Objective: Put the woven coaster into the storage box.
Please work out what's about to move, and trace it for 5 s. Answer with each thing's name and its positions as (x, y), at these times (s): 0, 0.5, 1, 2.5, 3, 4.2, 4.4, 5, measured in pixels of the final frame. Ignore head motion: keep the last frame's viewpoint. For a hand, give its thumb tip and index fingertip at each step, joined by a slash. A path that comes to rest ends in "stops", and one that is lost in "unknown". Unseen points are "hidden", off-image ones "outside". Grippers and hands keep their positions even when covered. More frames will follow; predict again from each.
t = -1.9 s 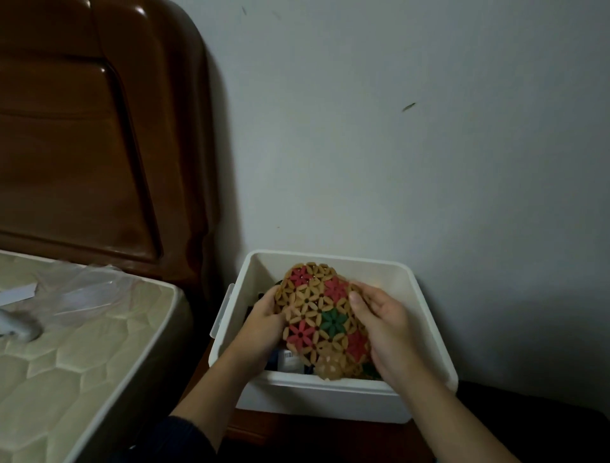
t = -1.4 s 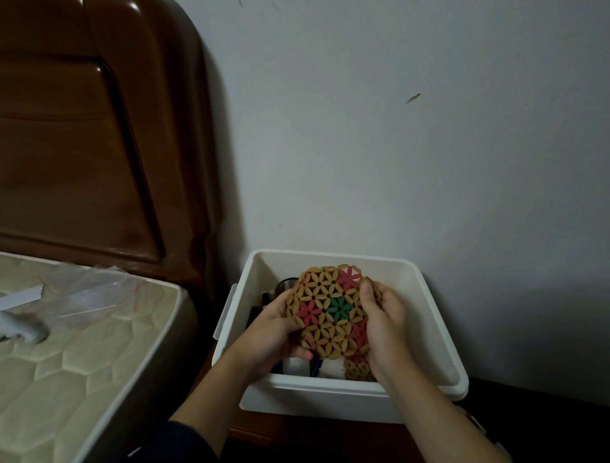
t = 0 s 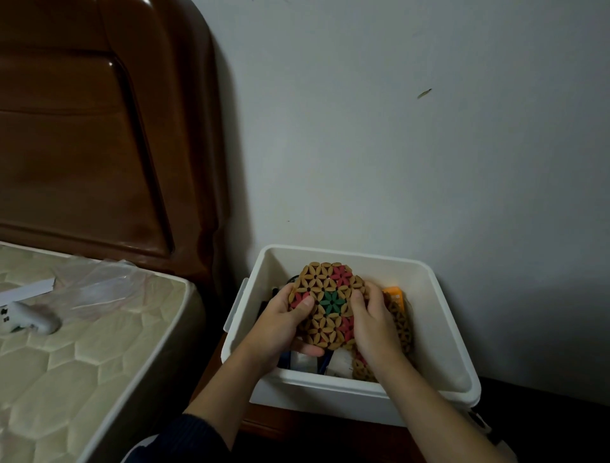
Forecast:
stack of woven coasters: (326, 305) (326, 301) (320, 283) (321, 293) (318, 295) (338, 302) (337, 305) (326, 295)
woven flower coaster: (329, 305) (327, 301) (322, 283) (322, 293) (320, 295) hidden hidden hidden
woven flower coaster: hidden hidden (389, 365) (382, 359) (378, 272) (343, 301) (342, 305) (328, 296)
left hand: (313, 297)/(317, 285) (312, 294)/(314, 284) (302, 282)/(304, 272) (305, 288)/(308, 279) (303, 289)/(306, 281) (325, 298)/(330, 287) (325, 300)/(326, 291) (311, 290)/(311, 283)
right hand: (357, 288)/(351, 282) (355, 290)/(351, 276) (382, 275)/(383, 255) (379, 334)/(396, 316) (393, 268)/(376, 269) (369, 284)/(368, 276) (368, 288)/(359, 282) (362, 350)/(387, 328)

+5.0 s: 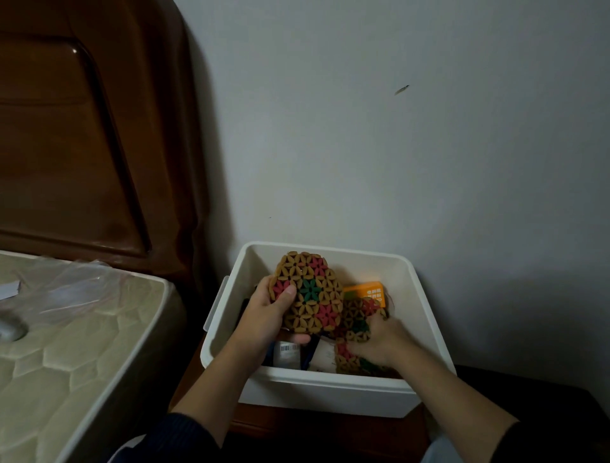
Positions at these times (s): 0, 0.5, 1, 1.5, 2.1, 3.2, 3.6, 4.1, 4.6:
woven flower coaster: (359, 359) (355, 351) (363, 351) (374, 319) (321, 293) (313, 289) (315, 295) (305, 285) (303, 281)
left hand: (292, 287)/(292, 279) (291, 287)/(290, 279) (289, 287)/(288, 278) (282, 284)/(281, 277) (305, 297)/(307, 280) (306, 293)/(305, 278) (309, 294)/(303, 284) (294, 287)/(288, 278) (293, 286)/(287, 277)
right hand: (343, 344)/(368, 321) (333, 371)/(370, 316) (359, 350)/(373, 317) (382, 283)/(370, 288) (346, 279)/(342, 279) (352, 273)/(349, 272) (350, 277)/(345, 268) (370, 284)/(375, 269) (346, 340)/(375, 294)

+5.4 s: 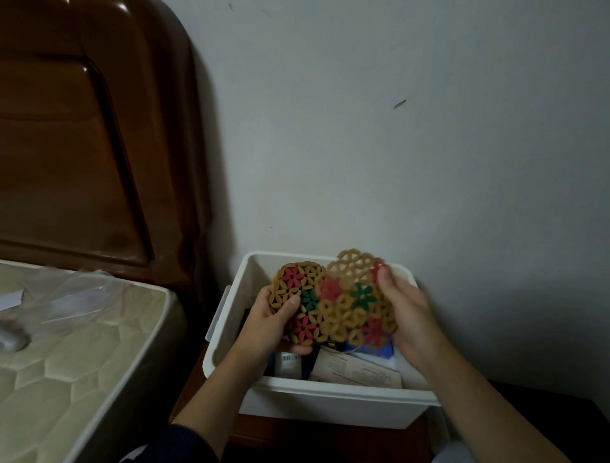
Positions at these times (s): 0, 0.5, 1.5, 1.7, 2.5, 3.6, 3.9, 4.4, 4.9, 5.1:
stack of woven coasters: (297, 301) (319, 311) (315, 307) (314, 304) (297, 284) (266, 264) (232, 262) (231, 274) (271, 281) (271, 281)
woven flower coaster: (356, 298) (320, 313) (308, 305) (307, 295) (301, 268) (266, 256) (227, 258) (223, 270) (266, 272) (269, 272)
white and green medicine box: (355, 369) (355, 369) (355, 369) (355, 369) (334, 366) (325, 348) (297, 337) (284, 359) stops
left hand: (299, 298)/(292, 289) (310, 318)/(312, 291) (311, 299)/(300, 285) (308, 296)/(298, 282) (293, 279)/(280, 269) (258, 260)/(242, 253) (224, 260)/(206, 252) (222, 273)/(203, 265) (263, 278)/(245, 270) (264, 278)/(246, 269)
right hand: (380, 270)/(363, 273) (345, 274)/(342, 289) (337, 279)/(345, 268) (336, 276)/(339, 268) (359, 385)/(340, 349) (325, 353)/(317, 351) (292, 342)/(292, 338) (315, 340)/(315, 350) (335, 359)/(350, 358) (334, 374)/(350, 372)

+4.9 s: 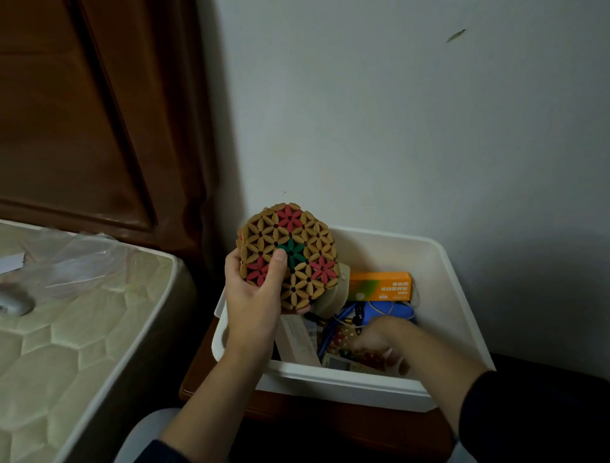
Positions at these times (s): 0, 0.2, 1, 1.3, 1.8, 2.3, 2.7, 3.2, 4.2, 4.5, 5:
stack of woven coasters: (288, 256) (288, 255) (299, 263) (309, 269) (322, 279) (340, 289) (337, 287) (320, 270) (264, 245) (266, 248) (278, 249)
woven flower coaster: (290, 256) (290, 255) (301, 263) (312, 269) hidden hidden hidden hidden hidden hidden hidden
woven flower coaster: (356, 346) (352, 343) (427, 335) (425, 267) (362, 291) (354, 301) (349, 297) (337, 284) (256, 254) (256, 258) (277, 258)
black comb: hidden hidden hidden (474, 379) (474, 379) (474, 379) (474, 379) (418, 345) (334, 293) (317, 306) (317, 306)
left hand: (279, 253)/(257, 242) (279, 253)/(259, 241) (295, 257)/(272, 245) (304, 262)/(286, 248) (321, 274)/(313, 258) (297, 249)/(332, 267) (332, 280)/(319, 262) (312, 267)/(300, 250) (254, 249)/(228, 238) (256, 249)/(231, 239) (270, 251)/(246, 237)
right hand: (354, 338)/(368, 336) (352, 353)/(367, 350) (409, 320)/(420, 294) (422, 242)/(412, 251) (374, 268)/(359, 261) (365, 267)/(358, 262) (375, 266)/(381, 255) (422, 370)/(432, 369) (337, 303)/(341, 298) (351, 309)/(351, 315) (353, 371)/(346, 361)

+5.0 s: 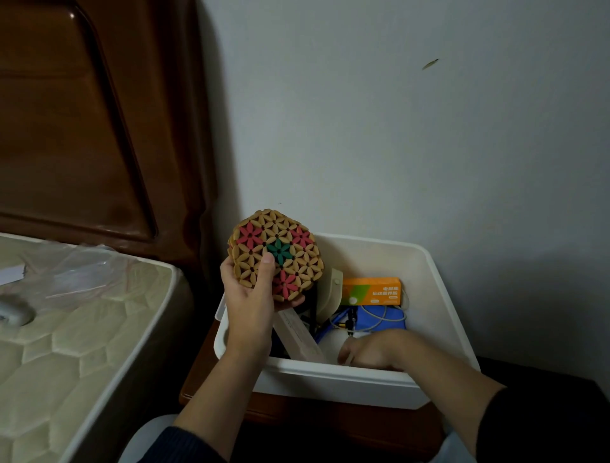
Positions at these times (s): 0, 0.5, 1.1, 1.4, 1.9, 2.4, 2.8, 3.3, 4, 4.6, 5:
stack of woven coasters: (275, 254) (279, 255) (274, 254) (273, 254) (285, 255) (364, 263) (388, 323) (390, 352) (384, 347) (386, 351) (386, 360)
woven flower coaster: (277, 254) (281, 255) (276, 254) (275, 254) (287, 255) (365, 263) (388, 323) (390, 352) (384, 347) (387, 351) (386, 360)
white remote control: hidden hidden (338, 319) (315, 326) (325, 315) stops
left hand: (268, 255)/(245, 243) (270, 255)/(250, 244) (265, 254)/(243, 243) (265, 255)/(243, 244) (275, 259)/(258, 246) (355, 259)/(343, 246) (379, 320)/(371, 320) (370, 351)/(374, 353) (372, 345)/(363, 347) (373, 348)/(373, 343) (368, 348)/(359, 344)
right hand: (347, 371)/(340, 362) (364, 368)/(346, 362) (353, 325)/(356, 330) (330, 342)/(322, 347) (329, 315)/(345, 336) (379, 232)/(372, 226) (380, 302)/(383, 292) (368, 326)/(378, 328) (358, 296)/(381, 310) (382, 320)/(376, 329) (357, 306)/(373, 321)

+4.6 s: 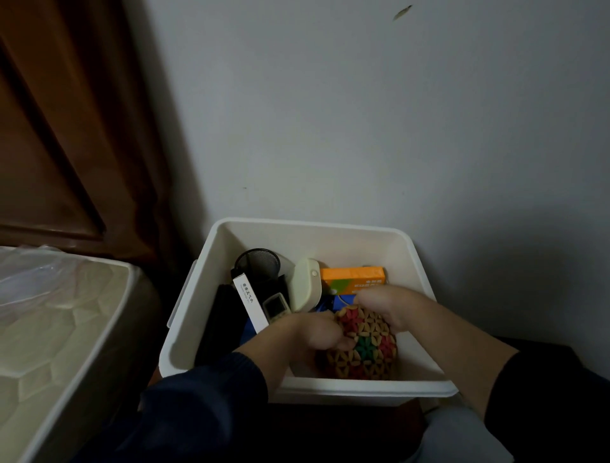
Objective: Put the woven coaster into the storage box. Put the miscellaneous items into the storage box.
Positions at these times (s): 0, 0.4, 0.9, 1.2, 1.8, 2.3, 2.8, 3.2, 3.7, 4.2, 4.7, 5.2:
stack of woven coasters: (362, 346) (363, 355) (365, 360) (366, 352) (368, 351) (354, 352) stops
woven flower coaster: (363, 346) (363, 355) (365, 360) (366, 352) (368, 351) (354, 352) (354, 352) (354, 352) (354, 352) hidden hidden hidden
white and green medicine box: (251, 304) (251, 304) (251, 304) (251, 304) (251, 304) (251, 304) (266, 318) (265, 337) (258, 332) (243, 297) (313, 286) (354, 239)
white remote control: (277, 307) (277, 307) (277, 307) (277, 307) (277, 307) (277, 307) (277, 307) (277, 307) (277, 307) (277, 307) (277, 307) (300, 344)
pale green square case: (305, 284) (305, 284) (305, 284) (305, 284) (305, 284) (305, 284) (305, 282) (320, 274) (344, 299) (363, 348) (366, 354) (366, 354)
left hand: (348, 343)/(350, 336) (344, 342)/(336, 337) (333, 351)/(329, 350) (347, 362)/(339, 360) (352, 360)/(338, 356) (322, 305)/(324, 296) (286, 313)/(282, 284) (276, 318)/(263, 306) (252, 291)/(242, 282) (221, 278)/(218, 260) (288, 278)/(283, 250) (297, 312)/(301, 294)
right hand: (358, 312)/(353, 321) (332, 297)/(351, 311) (361, 337)/(365, 328) (369, 296)/(368, 288) (395, 287)/(417, 272) (358, 285)/(356, 267) (301, 288)/(316, 299) (325, 274)/(333, 277) (359, 279)/(358, 280) (363, 317)/(356, 319) (311, 284)/(312, 258) (365, 246)/(366, 229)

